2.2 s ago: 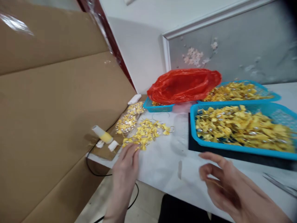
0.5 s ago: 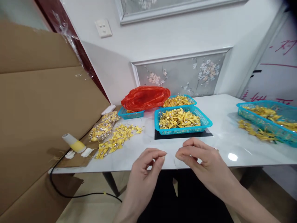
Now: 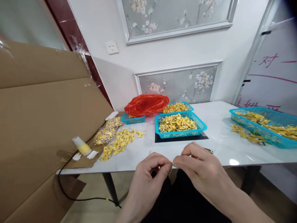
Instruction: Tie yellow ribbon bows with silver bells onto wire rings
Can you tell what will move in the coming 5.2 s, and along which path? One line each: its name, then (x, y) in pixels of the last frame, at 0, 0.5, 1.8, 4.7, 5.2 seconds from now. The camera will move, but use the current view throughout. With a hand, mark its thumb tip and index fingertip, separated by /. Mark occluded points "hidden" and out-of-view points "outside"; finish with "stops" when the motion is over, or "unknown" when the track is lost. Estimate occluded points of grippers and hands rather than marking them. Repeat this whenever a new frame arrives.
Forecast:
cone spool of yellow thread: (82, 146) (82, 146) (82, 146) (82, 146) (80, 160)
short strand of yellow thread: (173, 164) (166, 165) (172, 177) hidden hidden
left hand: (170, 163)/(175, 171) (158, 162)/(162, 169) (163, 170)/(162, 182) unknown
right hand: (179, 158)/(174, 166) (179, 158)/(175, 166) (196, 147)/(190, 149) (94, 156)/(96, 152) (76, 156)/(78, 151)

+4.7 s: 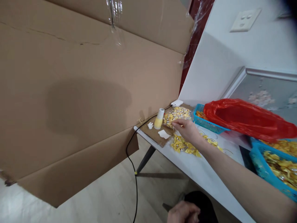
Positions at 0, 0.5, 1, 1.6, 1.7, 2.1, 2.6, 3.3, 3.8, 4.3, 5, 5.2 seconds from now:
cone spool of yellow thread: (159, 119) (158, 120) (206, 136) hidden hidden hidden outside hidden hidden hidden hidden hidden
right hand: (170, 124)/(170, 121) (156, 113)/(157, 110) (213, 125)/(205, 107) unknown

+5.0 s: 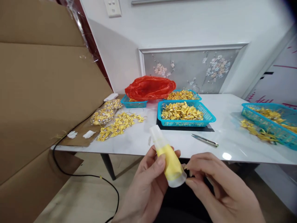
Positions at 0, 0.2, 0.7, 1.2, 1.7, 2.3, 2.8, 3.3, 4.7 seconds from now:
cone spool of yellow thread: (168, 157) (167, 160) (169, 164) (170, 162) (172, 164) (170, 166) (173, 168) (175, 164) (172, 162)
left hand: (166, 154)/(168, 147) (169, 158)/(169, 149) (166, 156)/(170, 149) (163, 152)/(172, 145) (170, 163)/(172, 148) (160, 158)/(172, 147) (167, 162)/(174, 150) (186, 176)/(185, 153) (172, 158)/(178, 149)
right hand: (189, 176)/(187, 174) (184, 180)/(182, 177) (182, 168)/(178, 168) (184, 174)/(169, 165) (178, 173)/(174, 156) (182, 178)/(171, 160) (184, 175)/(170, 160) (189, 167)/(167, 161) (183, 168)/(167, 173)

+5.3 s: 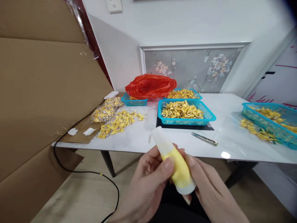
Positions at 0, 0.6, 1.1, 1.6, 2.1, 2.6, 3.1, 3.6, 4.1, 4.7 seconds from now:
cone spool of yellow thread: (174, 161) (176, 160) (174, 159) (185, 157) (182, 159) (184, 150) (181, 153) (176, 154) (175, 159) (167, 151)
left hand: (175, 157)/(181, 149) (168, 148)/(179, 146) (195, 176)/(181, 147) (185, 166)/(189, 150) (193, 176)/(188, 149) (177, 158)/(183, 144) (179, 159)/(188, 148) (194, 172)/(187, 150) (160, 140)/(177, 143) (165, 150)/(174, 140)
right hand: (189, 157)/(170, 170) (185, 156)/(170, 175) (187, 161)/(173, 154) (188, 151)/(195, 197) (193, 155)/(172, 176) (197, 161)/(179, 174) (190, 158)/(179, 183) (188, 159)/(196, 195) (187, 160)/(172, 186) (185, 155)/(166, 172)

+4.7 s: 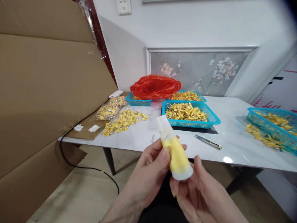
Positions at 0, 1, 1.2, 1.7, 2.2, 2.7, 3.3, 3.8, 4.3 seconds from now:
cone spool of yellow thread: (174, 149) (176, 141) (177, 140) (182, 146) (185, 145) (180, 142) (174, 144) (178, 149) (176, 147)
left hand: (172, 148)/(180, 139) (192, 179)/(184, 138) (194, 173)/(185, 139) (201, 185)/(184, 136) (189, 175)/(178, 137) (178, 166)/(173, 138) (169, 157)/(166, 139) (166, 161)/(167, 143) (163, 159)/(165, 143)
right hand: (191, 155)/(170, 171) (185, 160)/(182, 162) (179, 162)/(182, 137) (186, 141)/(181, 148) (181, 152)/(176, 145) (196, 149)/(192, 151) (197, 154)/(196, 160) (198, 148)/(194, 155) (189, 150)/(185, 157)

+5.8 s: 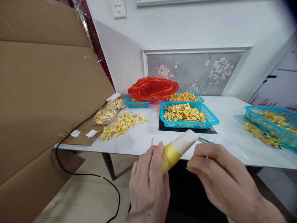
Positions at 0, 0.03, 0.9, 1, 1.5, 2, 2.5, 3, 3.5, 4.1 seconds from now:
cone spool of yellow thread: (175, 152) (174, 151) (174, 155) (174, 155) (174, 156) (175, 159) (179, 161) (179, 159) (171, 160) (169, 158)
left hand: (155, 159)/(161, 144) (155, 159)/(160, 143) (171, 167)/(160, 150) (172, 169)/(160, 150) (159, 155)/(161, 153) (168, 165)/(161, 153) (167, 171)/(163, 151) (171, 172)/(156, 149) (175, 168)/(160, 150) (165, 170)/(159, 153)
right hand: (196, 163)/(190, 170) (196, 165)/(191, 173) (199, 145)/(199, 147) (199, 146)/(197, 145) (192, 149)/(186, 142) (196, 156)/(193, 154) (206, 158)/(204, 169) (199, 157)/(199, 152) (195, 161)/(195, 166) (186, 155)/(183, 168)

